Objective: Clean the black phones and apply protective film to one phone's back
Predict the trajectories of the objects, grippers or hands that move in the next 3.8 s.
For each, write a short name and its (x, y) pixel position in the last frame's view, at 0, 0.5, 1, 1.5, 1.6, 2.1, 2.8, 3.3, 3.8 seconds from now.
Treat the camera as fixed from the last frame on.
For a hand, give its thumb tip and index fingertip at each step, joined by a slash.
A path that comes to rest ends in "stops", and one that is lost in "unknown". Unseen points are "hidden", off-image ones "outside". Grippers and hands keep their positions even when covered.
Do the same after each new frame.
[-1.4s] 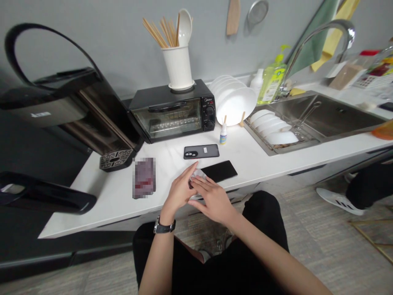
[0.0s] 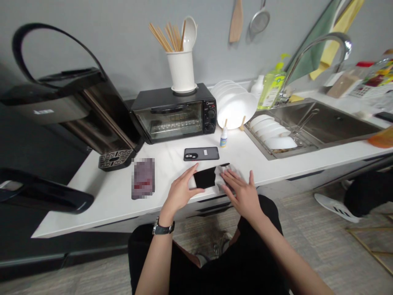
gray cleaning cloth: (226, 177) (214, 177) (203, 181) (199, 181) (203, 180) (198, 179) (224, 173) (221, 173) (212, 177)
right hand: (223, 185)/(219, 174) (211, 189)/(209, 175) (200, 198)/(197, 182) (190, 201)/(191, 181) (200, 196)/(199, 179) (192, 201)/(193, 181) (220, 179)/(218, 167) (219, 182)/(217, 168) (210, 189)/(207, 175)

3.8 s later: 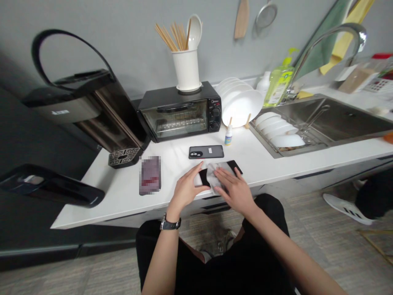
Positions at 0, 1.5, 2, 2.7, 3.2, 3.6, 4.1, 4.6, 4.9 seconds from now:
gray cleaning cloth: (218, 175) (214, 179) (219, 174) (256, 164) stops
black smartphone: (219, 173) (223, 171) (222, 172) (223, 178) (246, 188) (217, 179) (199, 167) (209, 168) (209, 164)
dark translucent phone case: (206, 152) (206, 152) (206, 152) (208, 158) (199, 167) (206, 162) (210, 157) hidden hidden
left hand: (207, 186)/(203, 161) (206, 186)/(205, 161) (208, 186)/(206, 161) (196, 165)/(198, 157) (194, 149)/(204, 146) (196, 174)/(194, 158) (205, 182)/(193, 163) (204, 185)/(207, 165) (204, 181)/(189, 154)
right hand: (216, 186)/(213, 172) (213, 197)/(210, 176) (214, 194)/(215, 172) (213, 193)/(206, 183) (251, 196)/(245, 190) (220, 190)/(206, 186) (215, 175)/(201, 163) (219, 153)/(215, 148) (226, 154)/(219, 146)

